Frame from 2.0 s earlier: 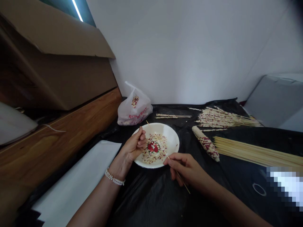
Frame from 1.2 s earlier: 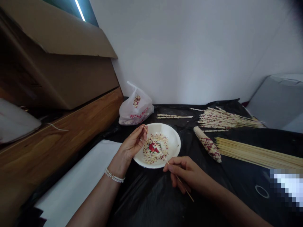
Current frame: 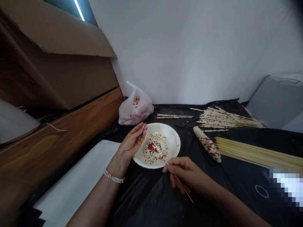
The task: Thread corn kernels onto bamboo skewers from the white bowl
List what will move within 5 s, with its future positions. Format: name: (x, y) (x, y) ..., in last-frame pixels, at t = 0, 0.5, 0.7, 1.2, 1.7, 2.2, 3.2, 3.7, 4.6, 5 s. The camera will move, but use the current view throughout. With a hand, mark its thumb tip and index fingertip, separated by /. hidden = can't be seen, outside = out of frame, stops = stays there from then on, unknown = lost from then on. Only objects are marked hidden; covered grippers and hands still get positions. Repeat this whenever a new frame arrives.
bamboo skewer with corn kernels: (168, 164) (168, 164) (168, 163) (167, 165) (168, 167) (168, 165) (167, 165) (167, 163) (166, 163) (171, 155)
left hand: (143, 130)/(142, 124) (144, 130)/(143, 124) (143, 130)/(143, 125) (143, 130)/(142, 123) (143, 130)/(141, 124) (143, 128)/(143, 124) (145, 129)/(145, 126) (143, 128)/(145, 125) (145, 129)/(148, 127) (159, 136)/(162, 134)
right hand: (165, 166)/(163, 173) (164, 167)/(163, 174) (164, 166)/(164, 173) (164, 166)/(162, 174) (164, 167)/(162, 175) (164, 167)/(162, 174) (165, 168)/(162, 175) (165, 165)/(161, 172) (164, 165)/(162, 174) (168, 157)/(167, 166)

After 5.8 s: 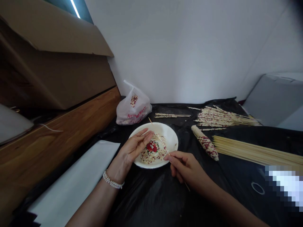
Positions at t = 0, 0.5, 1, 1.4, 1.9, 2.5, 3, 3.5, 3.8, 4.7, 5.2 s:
bamboo skewer with corn kernels: (169, 154) (169, 154) (167, 158) (166, 162) (165, 162) (165, 163) (165, 163) (165, 163) (165, 163) (167, 156) (168, 155)
left hand: (146, 138)/(147, 128) (145, 135)/(147, 126) (140, 129)/(142, 126) (139, 129)/(139, 124) (138, 128)/(138, 124) (138, 128)/(139, 124) (139, 128)/(139, 125) (140, 128)/(141, 126) (140, 128)/(141, 125) (156, 138)/(157, 138) (155, 157)/(155, 152)
right hand: (166, 157)/(168, 168) (166, 156)/(170, 169) (164, 161)/(161, 169) (163, 163)/(160, 170) (162, 165)/(159, 173) (162, 165)/(159, 173) (162, 165)/(159, 173) (163, 165)/(159, 172) (162, 165)/(158, 172) (165, 159)/(164, 169) (166, 158)/(166, 168)

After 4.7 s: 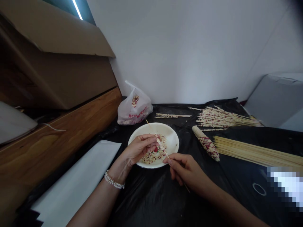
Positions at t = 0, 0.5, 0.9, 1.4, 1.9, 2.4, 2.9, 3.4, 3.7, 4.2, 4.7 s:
bamboo skewer with corn kernels: (168, 156) (169, 155) (168, 155) (168, 156) (167, 162) (166, 164) stops
left hand: (157, 138)/(158, 138) (155, 157)/(156, 152) (153, 154)/(154, 154) (155, 142)/(154, 140) (146, 129)/(144, 128) (143, 127)/(142, 124) (144, 128)/(142, 124) (144, 128)/(143, 125) (145, 128)/(144, 125) (139, 127)/(141, 126) (140, 128)/(141, 126)
right hand: (166, 159)/(165, 169) (167, 158)/(166, 168) (166, 158)/(169, 171) (166, 159)/(167, 169) (164, 165)/(162, 172) stops

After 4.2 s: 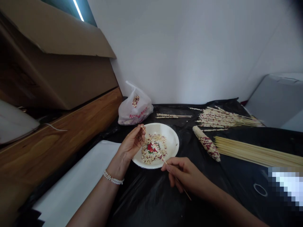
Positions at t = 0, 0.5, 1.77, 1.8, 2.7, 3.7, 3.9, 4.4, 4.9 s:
bamboo skewer with corn kernels: (166, 163) (166, 165) (169, 155) (169, 155) (168, 157) (165, 164) stops
left hand: (140, 127)/(142, 126) (141, 128)/(142, 127) (156, 147)/(157, 146) (156, 150)/(157, 148) (153, 138)/(152, 137) (142, 128)/(141, 125) stops
right hand: (164, 166)/(161, 173) (164, 167)/(161, 173) (167, 158)/(168, 168) (167, 158)/(168, 168) (166, 160)/(165, 169) (163, 168)/(161, 174) (163, 168)/(161, 174) stops

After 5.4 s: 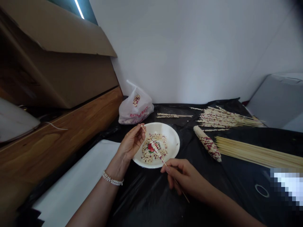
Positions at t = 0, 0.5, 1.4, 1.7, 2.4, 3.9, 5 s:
bamboo skewer with corn kernels: (166, 165) (165, 165) (167, 159) (168, 157) (168, 157) (168, 157) (165, 167)
left hand: (140, 126)/(142, 125) (142, 128)/(142, 126) (153, 134)/(154, 133) (156, 136)/(157, 135) (155, 158)/(156, 156) (151, 135)/(151, 134) (144, 128)/(143, 125)
right hand: (163, 167)/(161, 175) (163, 168)/(160, 175) (165, 163)/(163, 171) (166, 161)/(166, 169) (166, 160)/(163, 166) (166, 161)/(166, 170) (162, 169)/(161, 177)

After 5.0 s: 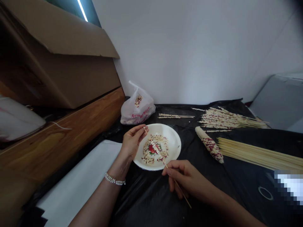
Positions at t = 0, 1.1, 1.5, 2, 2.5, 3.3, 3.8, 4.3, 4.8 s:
bamboo skewer with corn kernels: (167, 167) (167, 168) (167, 166) (167, 166) (167, 167) (167, 167) (167, 165) (169, 163) (170, 159)
left hand: (145, 128)/(144, 125) (146, 129)/(144, 126) (147, 129)/(144, 124) (142, 128)/(145, 127) (142, 129)/(144, 127) (143, 130)/(145, 129) (150, 133)/(151, 132) (156, 137)/(154, 140) (148, 145)/(150, 130)
right hand: (164, 169)/(163, 177) (164, 169)/(162, 177) (164, 167)/(163, 175) (164, 168)/(163, 176) (164, 169)/(162, 177) (163, 170)/(162, 177) (164, 167)/(162, 174) (165, 165)/(163, 172) (167, 162)/(168, 172)

